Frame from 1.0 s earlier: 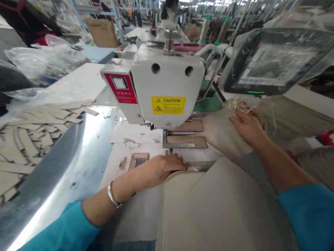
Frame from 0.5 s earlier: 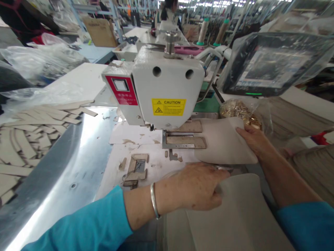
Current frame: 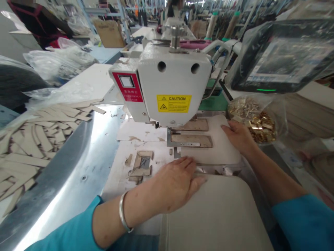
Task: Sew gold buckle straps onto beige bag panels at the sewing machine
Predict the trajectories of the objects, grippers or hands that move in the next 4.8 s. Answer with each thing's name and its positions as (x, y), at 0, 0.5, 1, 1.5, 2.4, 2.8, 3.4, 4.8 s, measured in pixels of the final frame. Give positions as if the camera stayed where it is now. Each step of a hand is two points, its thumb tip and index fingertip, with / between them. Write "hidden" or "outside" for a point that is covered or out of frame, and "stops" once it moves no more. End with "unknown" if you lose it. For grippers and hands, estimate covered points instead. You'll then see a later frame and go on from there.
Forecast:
beige bag panel: (210, 140) (201, 139) (196, 141) stops
left hand: (206, 179)/(199, 165) (179, 169)/(186, 163) (173, 173)/(180, 167) (175, 170)/(179, 160) (177, 170)/(187, 162) (178, 169)/(186, 162) (174, 171)/(186, 160) (177, 173)/(188, 161)
right hand: (223, 126)/(218, 127) (215, 125)/(215, 119) (216, 153)/(212, 139) (212, 153)/(211, 138) (226, 158)/(214, 150) (237, 165)/(222, 160) (236, 164)/(219, 160) (204, 171)/(196, 162)

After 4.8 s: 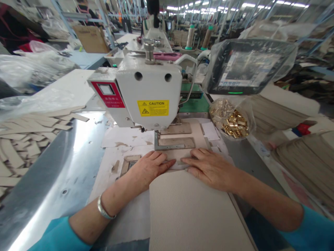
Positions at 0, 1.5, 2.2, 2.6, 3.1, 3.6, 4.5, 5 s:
beige strap: hidden hidden hidden (170, 146) (173, 135) (180, 137) stops
gold buckle: hidden hidden (196, 141) (191, 138) (192, 136) (194, 134) stops
left hand: (165, 174)/(175, 161) (39, 140)/(53, 133) (71, 125)/(75, 130) (162, 152)/(164, 152) (185, 138)/(186, 136) (188, 150)/(184, 134) (184, 153)/(176, 134) (185, 153)/(175, 134)

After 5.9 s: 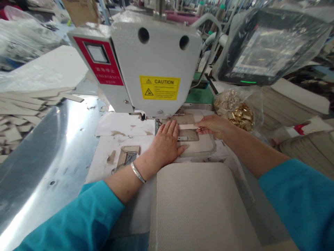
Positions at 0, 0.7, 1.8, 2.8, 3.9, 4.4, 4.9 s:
beige bag panel: (189, 136) (189, 136) (189, 136) (189, 136) (189, 136) (188, 130) (220, 124)
beige strap: (184, 127) (177, 128) (174, 128) (150, 124) (179, 124) (180, 126) (214, 124)
gold buckle: (199, 127) (197, 126) (191, 127) (170, 125) (197, 124) (200, 125) (232, 119)
right hand: (196, 125)/(198, 123) (195, 126)/(200, 128) (192, 127)/(196, 130) (168, 125)/(170, 124) (195, 124)/(198, 126) (200, 127)/(203, 127) (229, 122)/(231, 122)

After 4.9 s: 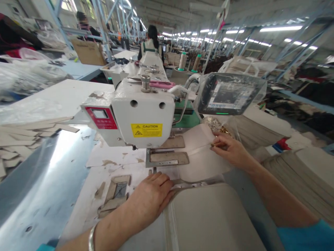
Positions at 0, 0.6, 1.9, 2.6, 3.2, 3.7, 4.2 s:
beige bag panel: (201, 153) (220, 142) outside hidden hidden hidden hidden
beige bag panel: (214, 222) (214, 222) (214, 222) outside (237, 231) (195, 159) (179, 158)
beige strap: (199, 149) (222, 146) hidden hidden hidden hidden hidden
gold buckle: (213, 144) (239, 146) hidden hidden hidden hidden hidden
left hand: (173, 192)/(173, 192) (194, 198)/(196, 193) (215, 211)/(205, 188) (195, 213)/(193, 197) (189, 206)/(199, 183) (159, 186)/(168, 180) (155, 199)/(165, 185)
right hand: (212, 148)/(213, 147) (235, 150)/(242, 147) (290, 233)/(272, 211) (230, 244)/(225, 218) (238, 192)/(232, 191) (202, 146)/(198, 144) (187, 142)/(183, 141)

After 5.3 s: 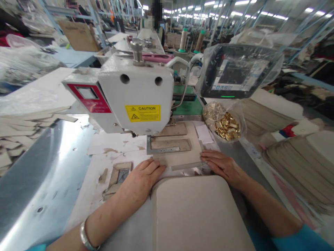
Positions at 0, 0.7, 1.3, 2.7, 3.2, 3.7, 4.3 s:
beige strap: hidden hidden hidden hidden (163, 148) (167, 144) (171, 141)
gold buckle: hidden hidden hidden (209, 135) (189, 142) (186, 140) (183, 138)
left hand: (154, 174)/(167, 168) (155, 178)/(166, 169) (152, 183)/(164, 170) unknown
right hand: (209, 164)/(199, 160) (198, 156)/(197, 153) (210, 167)/(199, 162) (216, 131)/(207, 136) (186, 141)/(188, 143) (189, 151)/(180, 140) (178, 139)/(185, 142)

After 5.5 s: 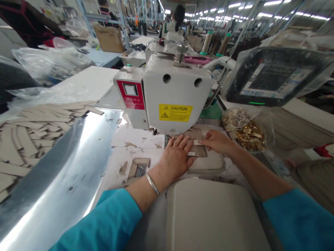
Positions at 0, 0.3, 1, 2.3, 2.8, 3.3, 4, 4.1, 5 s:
left hand: (195, 157)/(193, 142) (193, 158)/(189, 142) (198, 157)/(198, 142) (198, 157)/(198, 142) (198, 157)/(198, 141) (198, 158)/(198, 142) (197, 157)/(198, 142) (197, 157)/(198, 142) (200, 156)/(200, 144)

